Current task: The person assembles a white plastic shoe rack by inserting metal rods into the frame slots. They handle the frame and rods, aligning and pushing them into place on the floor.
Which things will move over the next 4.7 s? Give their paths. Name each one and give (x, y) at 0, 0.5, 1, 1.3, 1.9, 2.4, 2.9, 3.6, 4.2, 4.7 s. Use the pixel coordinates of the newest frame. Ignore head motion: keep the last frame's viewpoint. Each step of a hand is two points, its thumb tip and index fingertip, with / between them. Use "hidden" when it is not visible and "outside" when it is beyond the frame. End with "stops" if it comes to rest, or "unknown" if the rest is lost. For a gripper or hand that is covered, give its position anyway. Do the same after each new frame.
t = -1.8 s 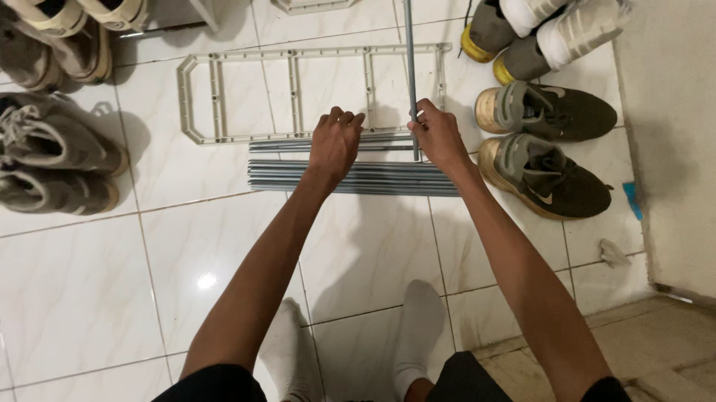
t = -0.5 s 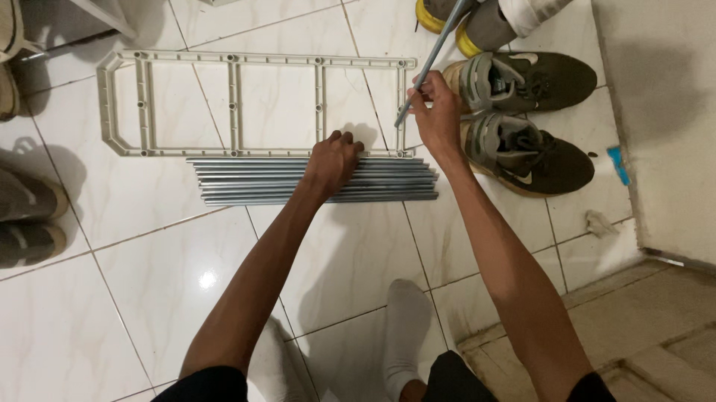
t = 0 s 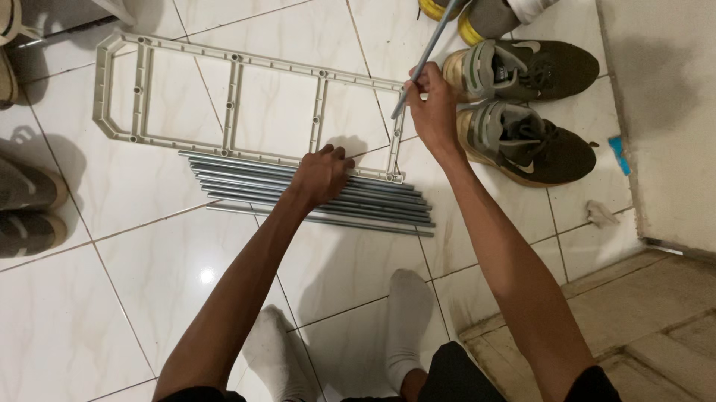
gray metal rod: (428, 50) (445, 47) (447, 42) (438, 42) (427, 35) (455, 31) (457, 31) (454, 27) (472, 8) outside
left hand: (342, 173)/(347, 166) (379, 151)/(380, 125) (385, 147)/(388, 108) (387, 148)/(390, 108) (388, 149)/(393, 99) (387, 153)/(393, 100) (387, 154)/(393, 99) (391, 154)/(394, 101) (387, 111)/(388, 84) (490, 18)/outside
right hand: (407, 83)/(410, 78) (420, 76)/(423, 68) (417, 71)/(421, 63) (412, 72)/(417, 63) (402, 83)/(407, 71) (404, 88)/(407, 79) (402, 88)/(410, 78) (405, 77)/(403, 76) (406, 76)/(415, 50) (429, 68)/(424, 54)

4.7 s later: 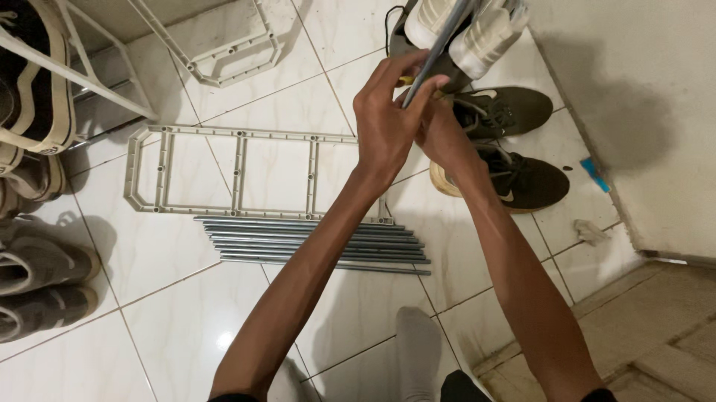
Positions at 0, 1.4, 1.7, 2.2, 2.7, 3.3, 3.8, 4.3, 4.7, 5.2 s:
gray metal rod: (434, 54) (436, 56) (419, 85) (381, 133) stops
gray metal rod: hidden hidden hidden (299, 220) (294, 223) (304, 213) (285, 202) (359, 129) (394, 116) (487, 114)
left hand: (442, 81)/(427, 54) (411, 102)/(409, 83) (400, 132)/(391, 105) (376, 220)/(379, 203) (377, 218)/(379, 208) (361, 225)/(364, 213) (337, 202)/(340, 195) (330, 202)/(345, 176) (343, 204)/(348, 176) (373, 214)/(377, 184)
right hand: (407, 119)/(401, 108) (403, 120)/(403, 105) (403, 136)/(404, 123) (393, 209)/(398, 206) (398, 234)/(388, 222) (415, 221)/(405, 213) (402, 204)/(401, 194) (401, 178)/(402, 167) (384, 177)/(389, 169) (386, 173)/(388, 167)

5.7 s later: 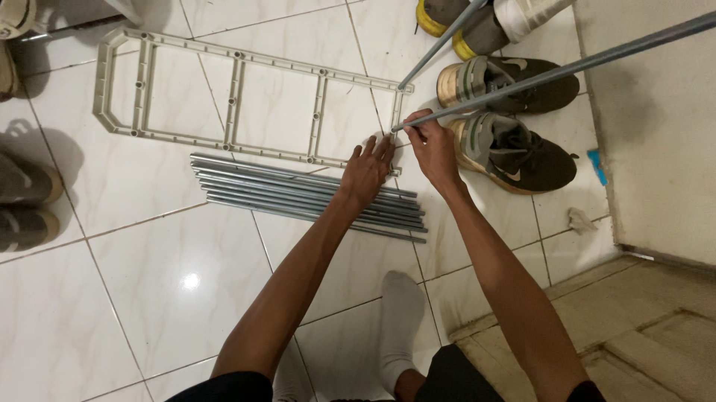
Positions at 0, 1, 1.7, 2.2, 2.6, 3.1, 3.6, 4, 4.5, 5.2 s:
gray metal rod: (531, 82) (481, 72) (486, 69) (502, 74) (490, 72) (459, 76) (456, 84) (416, 96) stops
gray metal rod: hidden hidden hidden hidden hidden hidden (305, 177) (305, 177) (307, 175) (294, 145)
left hand: (380, 175)/(390, 142) (384, 175)/(389, 143) (382, 170)/(387, 143) (382, 165)/(388, 140) (384, 170)/(388, 142) (385, 172)/(388, 140) (381, 164)/(388, 137) (356, 159)/(366, 142) (342, 182)/(349, 178) (362, 167)/(370, 162)
right hand: (405, 127)/(410, 122) (397, 132)/(400, 126) (398, 133)/(396, 119) (398, 131)/(400, 122) (398, 130)/(400, 123) (399, 130)/(398, 120) (402, 127)/(405, 117) (409, 135)/(416, 129) (398, 167)/(403, 166) (418, 181)/(413, 173)

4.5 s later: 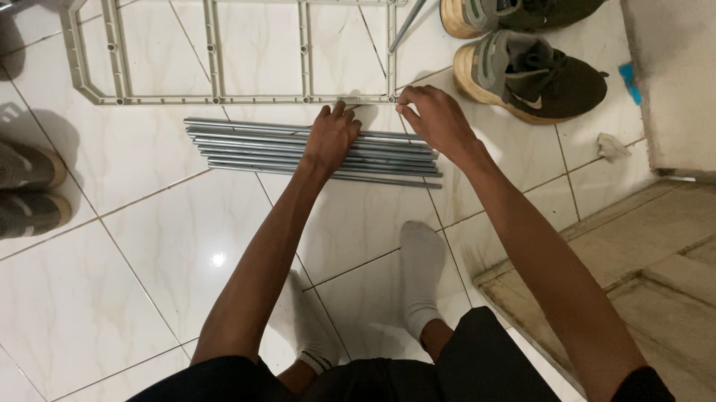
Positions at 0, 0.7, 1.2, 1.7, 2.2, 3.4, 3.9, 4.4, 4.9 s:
gray metal rod: (302, 128) (282, 96) (414, 44) (482, 41) (483, 39) (471, 32) (463, 34) (471, 36) (464, 32)
left hand: (342, 134)/(349, 129) (360, 113)/(367, 106) (361, 113)/(374, 102) (362, 124)/(374, 95) (365, 130)/(378, 101) (368, 127)/(381, 96) (369, 128)/(381, 95) (370, 127)/(382, 95) (366, 132)/(381, 92)
right hand: (398, 108)/(404, 106) (423, 122)/(416, 114) (451, 121)/(453, 107) (416, 107)/(422, 99) (402, 97)/(405, 91) (397, 89)/(400, 82) (397, 85)/(401, 81) (399, 85)/(403, 81) (393, 87)/(393, 81)

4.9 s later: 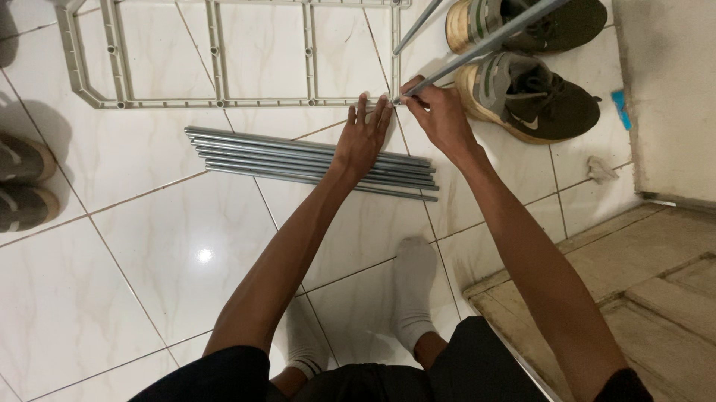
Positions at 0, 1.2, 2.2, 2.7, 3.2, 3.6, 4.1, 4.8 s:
white plastic rack side frame: (235, 53) (236, 51) (246, 35) stops
gray metal rod: (479, 49) (499, 36) (520, 12) outside (540, 12) outside outside outside
left hand: (371, 141)/(388, 102) (366, 140)/(385, 102) (456, 75)/(451, 49) (468, 61)/(464, 47) (468, 73)/(464, 50) (462, 56)/(454, 40) (470, 46)/(465, 26) (478, 46)/(488, 19)
right hand: (403, 99)/(403, 93) (400, 100)/(403, 93) (477, 49)/(482, 7) (490, 38)/(494, 22) (493, 39)/(496, 31) (483, 32)/(482, 2) outside outside

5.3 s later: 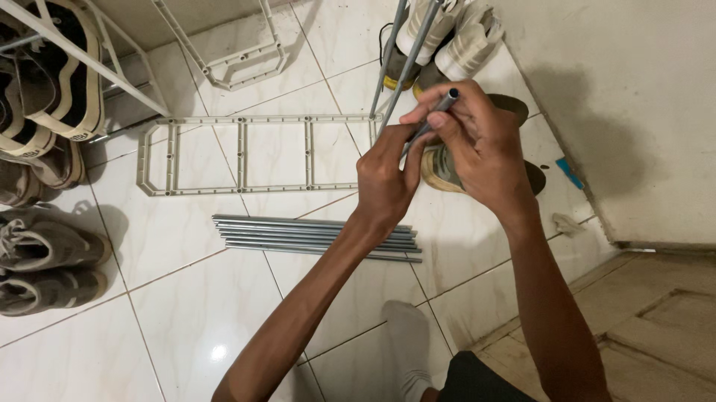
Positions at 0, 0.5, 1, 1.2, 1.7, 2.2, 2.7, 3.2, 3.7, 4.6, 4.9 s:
white plastic rack side frame: (260, 154) (260, 154) (260, 154) (260, 154) (260, 154) (260, 154) (260, 154) (260, 154) (260, 154) (260, 154) (253, 176)
gray metal rod: (426, 125) (433, 114) (423, 127) (422, 123) (427, 130) (427, 134) (431, 131) (441, 134) (434, 135) (442, 143) (450, 136)
left hand: (425, 137)/(419, 125) (424, 133)/(426, 118) (409, 154)/(406, 141) (403, 161)/(397, 152) (399, 168)/(397, 161) (396, 174)/(394, 163) (387, 176)/(381, 172) (388, 181)/(388, 174) (389, 180)/(386, 170) (394, 179)/(394, 167) (399, 179)/(393, 169)
right hand: (430, 112)/(423, 100) (436, 95)/(436, 95) (406, 146)/(403, 130) (400, 152)/(395, 146) (401, 154)/(400, 147) (393, 163)/(395, 155) (387, 173)/(386, 163) (385, 177)/(391, 168) (386, 170)/(380, 164) (406, 141)/(404, 160) (411, 134)/(409, 160)

